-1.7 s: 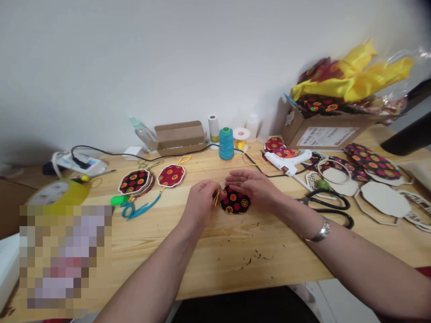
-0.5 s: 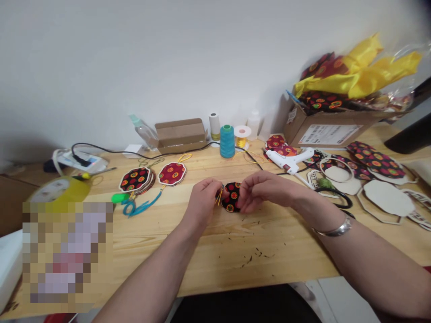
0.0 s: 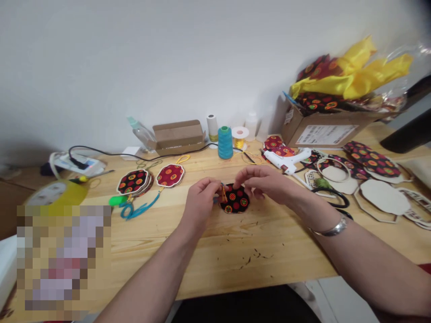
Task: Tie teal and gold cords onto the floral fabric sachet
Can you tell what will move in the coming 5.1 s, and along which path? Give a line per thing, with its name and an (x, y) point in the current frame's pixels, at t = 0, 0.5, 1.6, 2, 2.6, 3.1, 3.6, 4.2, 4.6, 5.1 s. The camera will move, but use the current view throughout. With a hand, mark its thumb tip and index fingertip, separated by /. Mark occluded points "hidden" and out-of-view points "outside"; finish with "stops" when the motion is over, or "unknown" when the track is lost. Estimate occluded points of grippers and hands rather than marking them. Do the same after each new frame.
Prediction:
teal tassel with gold cord: (223, 192) (231, 188) (230, 224) (221, 230) (217, 248) (222, 246) (222, 247) (223, 246) (222, 246) (228, 214)
left hand: (222, 184)/(225, 190) (230, 185)/(232, 192) (239, 191)/(238, 195) (242, 199)/(240, 204) (227, 209)/(225, 211) (228, 214)/(227, 213) stops
right hand: (247, 189)/(238, 186) (235, 196)/(228, 194) (242, 200)/(244, 203) (241, 196)/(241, 199) (244, 190)/(242, 194) (236, 207)/(240, 211) (238, 211)/(243, 214) stops

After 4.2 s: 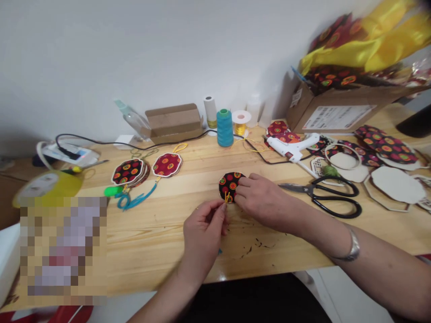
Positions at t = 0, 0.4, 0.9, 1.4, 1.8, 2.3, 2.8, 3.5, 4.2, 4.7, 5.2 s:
teal tassel with gold cord: (222, 237) (221, 236) (228, 204) (227, 202) (227, 203) (228, 202) (228, 202) (233, 202) stops

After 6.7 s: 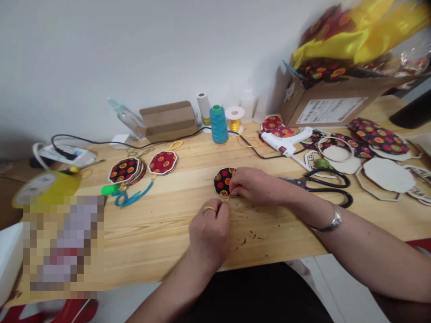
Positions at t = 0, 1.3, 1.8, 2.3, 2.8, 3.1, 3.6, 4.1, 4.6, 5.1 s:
teal tassel with gold cord: (226, 199) hidden hidden (229, 202) (229, 204) (228, 203) (225, 213) (225, 213) (225, 213) (227, 209)
left hand: (221, 210)/(227, 209) (224, 207)/(229, 209) (227, 204)/(230, 200) (231, 206)/(229, 195) (225, 203)/(228, 194) (226, 203)/(226, 190) (211, 206)/(220, 181) (211, 208)/(221, 182) (209, 206)/(217, 181) (219, 210)/(219, 206)
right hand: (233, 190)/(233, 195) (234, 190)/(235, 196) (234, 193)/(234, 198) (234, 192)/(233, 198) (234, 187)/(231, 192) (230, 188)/(231, 191) (231, 189)/(237, 179) (232, 193)/(237, 181) (230, 191)/(236, 179) (226, 193)/(234, 179)

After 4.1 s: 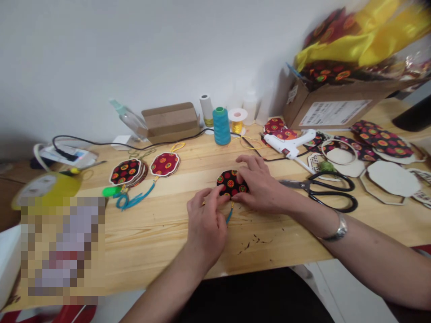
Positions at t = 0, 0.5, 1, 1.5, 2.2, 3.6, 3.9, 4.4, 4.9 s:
teal tassel with gold cord: (230, 215) (230, 215) (231, 213) (233, 210) (220, 230) stops
left hand: (214, 211)/(225, 184) (212, 208)/(221, 184) (223, 213)/(222, 209) (233, 214)/(232, 218) (222, 193)/(229, 188) (223, 198)/(225, 198) (225, 198)/(228, 198) (224, 197)/(228, 195) (223, 193)/(229, 181)
right hand: (235, 196)/(241, 184) (233, 193)/(240, 182) (230, 195)/(237, 181) (231, 197)/(236, 182) (231, 194)/(237, 179) (237, 190)/(236, 192) (235, 188)/(230, 192) (235, 189)/(228, 192) (232, 189)/(227, 191)

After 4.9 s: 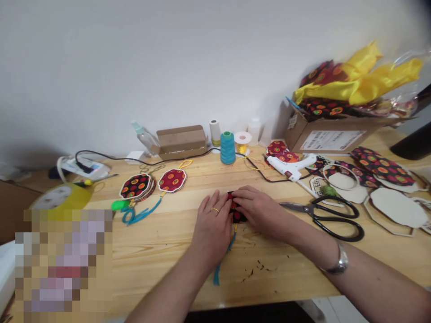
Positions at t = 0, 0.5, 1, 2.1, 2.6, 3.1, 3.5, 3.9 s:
thin octagonal wooden frame: (389, 214) (389, 214) (389, 214) hidden hidden (297, 192) (228, 211) (235, 203)
left hand: (228, 213)/(234, 200) (226, 213)/(230, 201) (225, 214)/(229, 202) (222, 212)/(226, 199) (217, 209)/(222, 197) (221, 206)/(228, 197) (204, 195)/(220, 196) (216, 204)/(221, 204)

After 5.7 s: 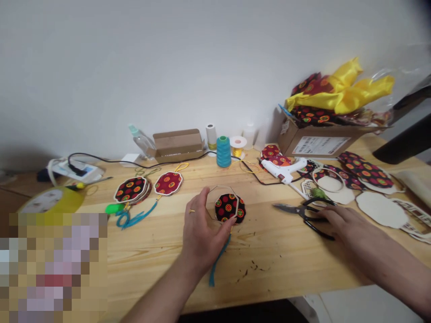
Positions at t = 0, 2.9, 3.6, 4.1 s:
thin octagonal wooden frame: (222, 205) (217, 202) (203, 184) (203, 188)
black-handled scissors: (311, 214) (372, 205) stops
left hand: (230, 217)/(208, 187) (224, 212)/(201, 186) (213, 191)/(200, 170) (211, 192)/(199, 174)

